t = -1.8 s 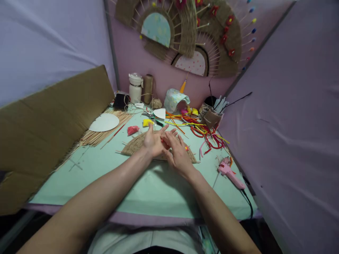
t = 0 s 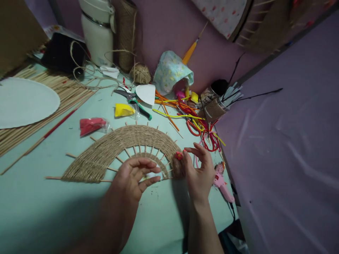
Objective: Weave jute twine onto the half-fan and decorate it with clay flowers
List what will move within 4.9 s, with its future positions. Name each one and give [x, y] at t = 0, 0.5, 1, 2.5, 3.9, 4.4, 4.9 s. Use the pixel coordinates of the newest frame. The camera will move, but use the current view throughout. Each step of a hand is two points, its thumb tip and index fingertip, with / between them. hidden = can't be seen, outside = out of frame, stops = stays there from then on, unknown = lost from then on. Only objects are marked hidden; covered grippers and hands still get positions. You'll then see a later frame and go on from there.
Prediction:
small red clay piece: [183, 152] hidden hidden [169, 141] [168, 140] [168, 140] [170, 145]
left hand: [133, 159]/[149, 163] [157, 178]/[167, 189] [161, 182]/[168, 191] [165, 186]/[167, 192] [165, 189]/[167, 193] [165, 189]/[167, 192] [158, 179]/[160, 178]
right hand: [188, 152]/[195, 144] [174, 142]/[177, 135] [173, 142]/[177, 134] [175, 144]/[175, 139] [175, 148]/[171, 143] [176, 147]/[175, 140] [208, 159]/[228, 150]

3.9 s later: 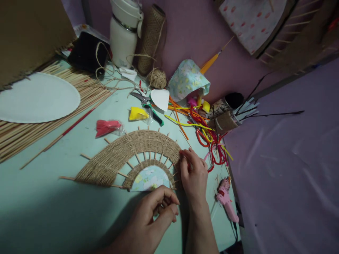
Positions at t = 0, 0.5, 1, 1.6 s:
small red clay piece: [181, 150] [181, 151] [185, 158] hidden
left hand: [176, 205]/[177, 208] [176, 205]/[178, 207] [172, 194]/[172, 192] [117, 133]/[108, 111]
right hand: [185, 158]/[181, 152] [187, 157]/[185, 150] [225, 179]/[248, 174] [211, 191]/[221, 181]

